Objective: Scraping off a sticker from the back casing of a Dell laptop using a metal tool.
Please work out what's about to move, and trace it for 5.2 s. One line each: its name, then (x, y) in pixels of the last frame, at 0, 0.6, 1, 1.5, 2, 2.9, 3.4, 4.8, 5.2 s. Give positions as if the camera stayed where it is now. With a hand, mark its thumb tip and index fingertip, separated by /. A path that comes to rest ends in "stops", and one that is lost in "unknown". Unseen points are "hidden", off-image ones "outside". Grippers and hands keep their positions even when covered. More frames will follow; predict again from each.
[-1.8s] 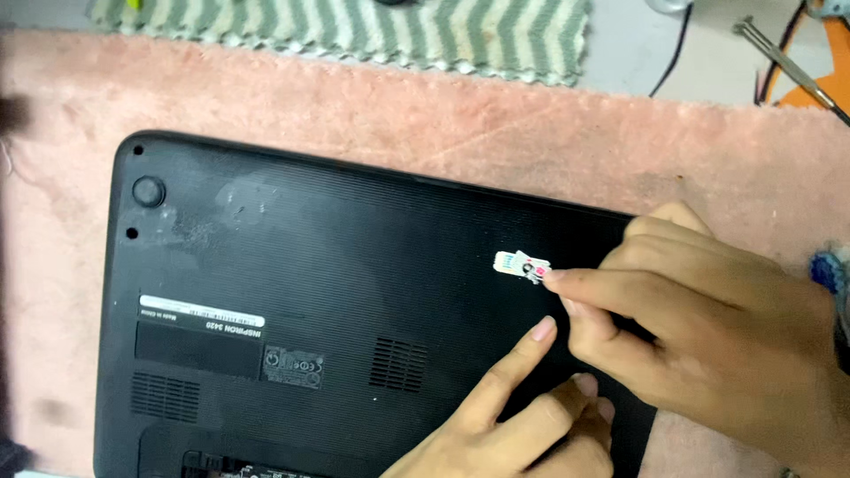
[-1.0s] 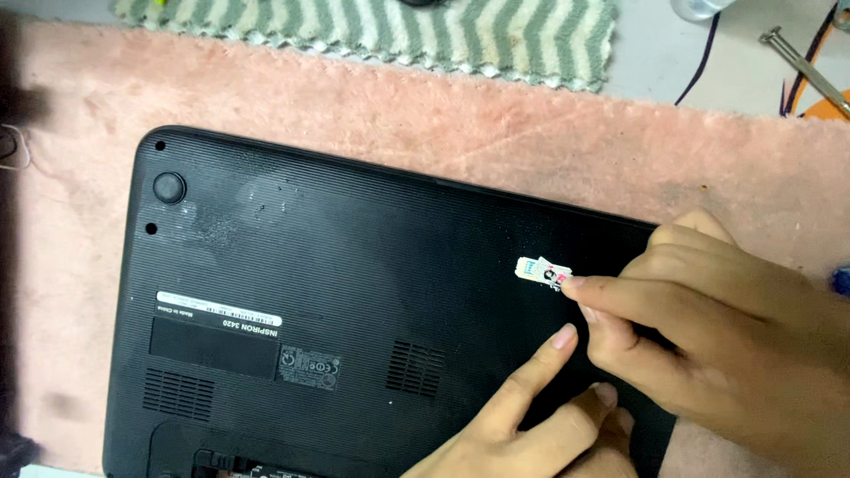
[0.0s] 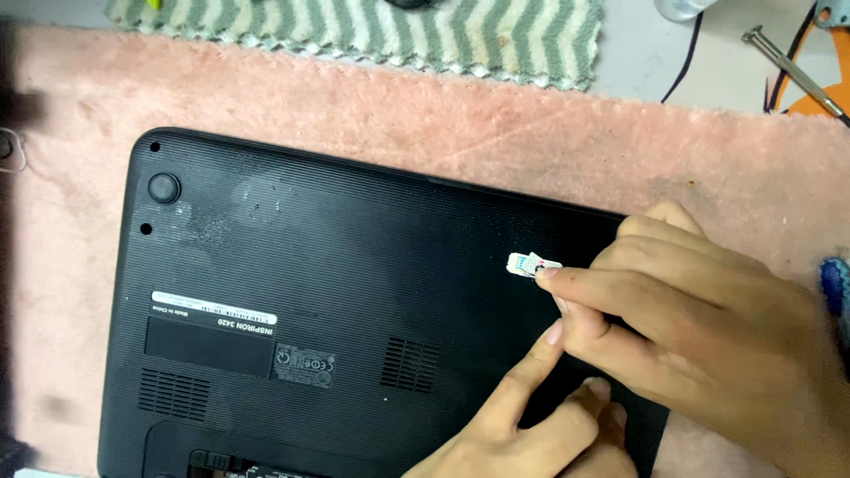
thin metal scraping tool: hidden (619, 286) (608, 301) hidden hidden hidden hidden hidden hidden
left hand: (588, 417)/(609, 418) (581, 425)/(622, 403) (587, 406)/(620, 385) (582, 414)/(625, 397) (584, 413)/(623, 396) (580, 420)/(617, 400) (586, 424)/(621, 420) (584, 420)/(616, 410) (584, 417)/(615, 408)
right hand: (569, 274)/(543, 279) (581, 281)/(551, 269) (579, 297)/(544, 274) (584, 289)/(545, 274) (580, 292)/(544, 276) (564, 275)/(521, 271) (558, 277)/(524, 266) (576, 284)/(544, 273) (574, 285)/(544, 274)

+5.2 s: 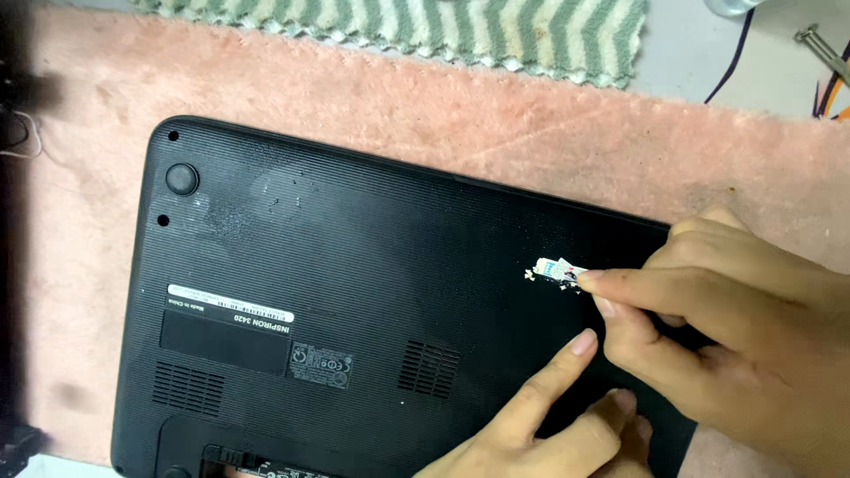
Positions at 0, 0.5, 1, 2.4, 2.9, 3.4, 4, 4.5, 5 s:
thin metal scraping tool: hidden hidden hidden (631, 301) (655, 297) (661, 303) hidden hidden hidden
left hand: (609, 427)/(643, 420) (607, 428)/(642, 417) (619, 429)/(634, 441) (609, 435)/(639, 426) (611, 432)/(643, 431) (631, 429)/(640, 449) (624, 432)/(630, 458) (613, 442)/(637, 455) outside/(649, 467)
right hand: (606, 289)/(577, 277) (605, 283)/(568, 276) (625, 259)/(593, 287) (600, 272)/(566, 272) (628, 257)/(589, 276) (633, 264)/(598, 275) (643, 251)/(603, 281) (612, 255)/(578, 283) (593, 281)/(567, 285)

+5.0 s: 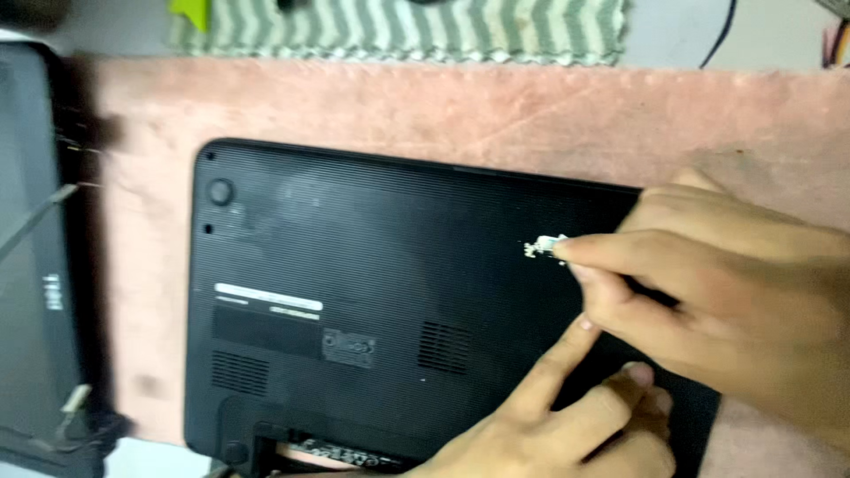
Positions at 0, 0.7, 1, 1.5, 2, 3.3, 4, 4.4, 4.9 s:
thin metal scraping tool: hidden (628, 274) (632, 273) (640, 270) (648, 267) hidden (629, 259) (634, 258) (639, 258)
left hand: (618, 444)/(659, 431) (642, 444)/(634, 440) (649, 453)/(638, 443) (667, 463)/(655, 442) (701, 470)/(652, 419) (619, 400)/(656, 375) (619, 393)/(639, 402) (616, 404)/(645, 398) (618, 400)/(652, 392)
right hand: (585, 251)/(560, 257) (590, 243)/(570, 260) (593, 243)/(565, 254) (591, 227)/(561, 262) (614, 224)/(586, 249) (581, 244)/(556, 247) (608, 232)/(571, 239) (600, 233)/(564, 236) (585, 226)/(565, 249)

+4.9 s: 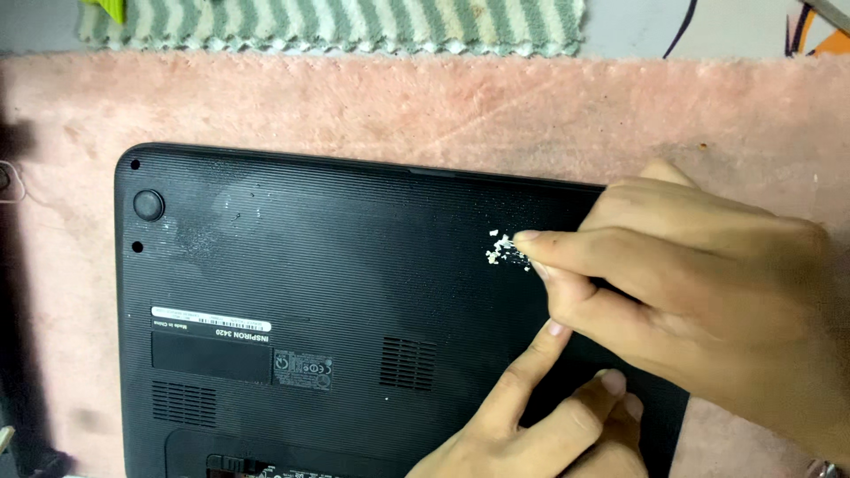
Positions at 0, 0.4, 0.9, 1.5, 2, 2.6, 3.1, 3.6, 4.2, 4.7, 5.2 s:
thin metal scraping tool: (614, 270) (619, 270) (595, 272) (632, 255) (668, 267) (660, 269) (672, 268) (673, 269) (655, 268) (691, 274) (692, 279)
left hand: (598, 413)/(632, 404) (601, 405)/(622, 412) (592, 410)/(624, 403) (590, 412)/(624, 409) (600, 410)/(631, 394) (650, 401)/(649, 363) (658, 400)/(656, 362) (668, 406)/(664, 389) (679, 417)/(670, 388) (670, 445)/(676, 434) (673, 412)/(666, 392)
right hand: (557, 235)/(537, 261) (568, 234)/(552, 259) (561, 241)/(534, 252) (576, 231)/(540, 226) (600, 259)/(596, 260) (589, 256)/(581, 270) (589, 230)/(635, 279) (575, 227)/(631, 278) (565, 228)/(619, 277) (584, 238)/(659, 289) (600, 236)/(653, 282)

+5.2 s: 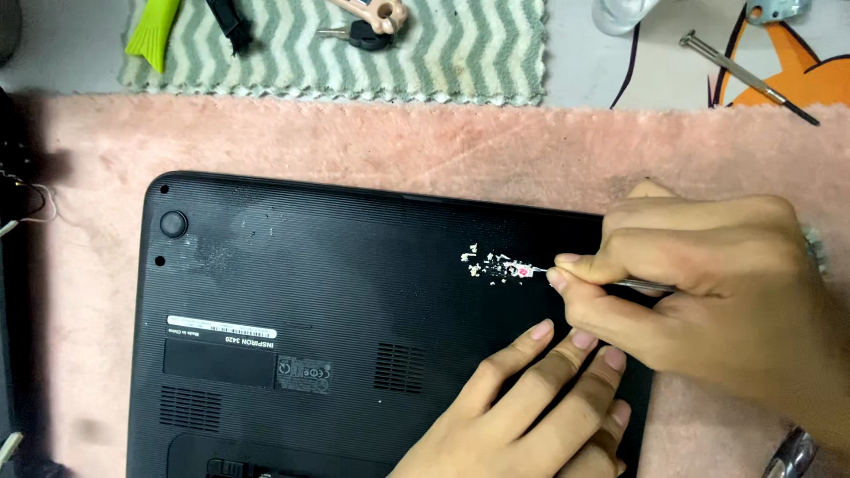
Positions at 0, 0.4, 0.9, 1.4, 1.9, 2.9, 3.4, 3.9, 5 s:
thin metal scraping tool: (627, 281) (611, 282) (588, 276) (625, 272) (617, 276) (597, 275) (597, 274) (597, 270) (593, 268)
left hand: (621, 398)/(617, 382) (618, 399)/(613, 396) (619, 405)/(617, 378) (615, 395)/(618, 366) (615, 395)/(619, 362) (614, 403)/(618, 373) (606, 404)/(609, 371) (591, 403)/(605, 365) (615, 404)/(618, 365)
right hand: (555, 249)/(597, 285) (541, 245)/(585, 286) (520, 240)/(566, 286) (556, 244)/(595, 282) (546, 241)/(590, 281) (518, 254)/(558, 292) (525, 246)/(567, 281) (518, 258)/(553, 286) (521, 246)/(563, 287)

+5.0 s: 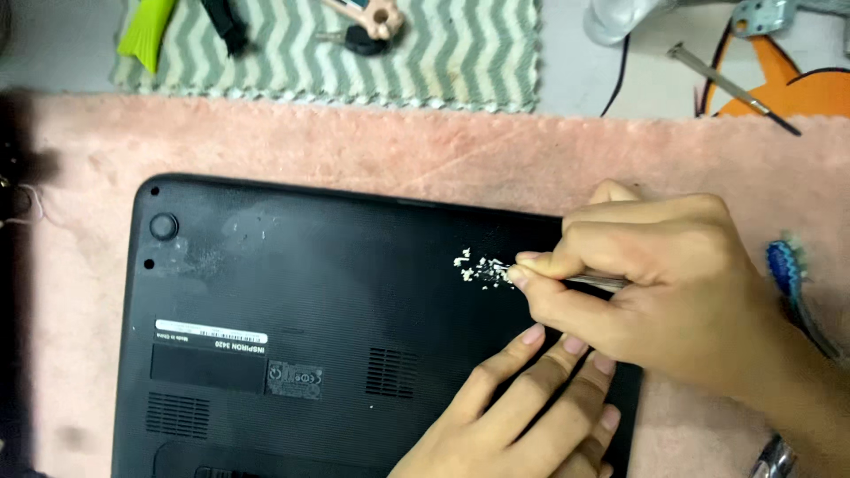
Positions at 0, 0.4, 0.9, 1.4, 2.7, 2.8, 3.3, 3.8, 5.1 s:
thin metal scraping tool: (587, 278) (598, 280) (583, 279) (586, 274) (588, 274) (596, 279) (596, 266) (599, 262) (620, 238)
left hand: (608, 412)/(611, 373) (607, 399)/(610, 367) (603, 409)/(613, 392) (599, 407)/(600, 363) (430, 340)/(411, 243) (448, 336)/(427, 216) (451, 372)/(480, 276) (459, 391)/(455, 268) (473, 217)/(456, 208)
right hand: (516, 256)/(557, 296) (520, 257)/(555, 294) (509, 257)/(544, 291) (513, 254)/(539, 278) (512, 263)/(547, 293) (520, 260)/(549, 293) (523, 253)/(539, 273) (526, 251)/(535, 265) (550, 236)/(570, 257)

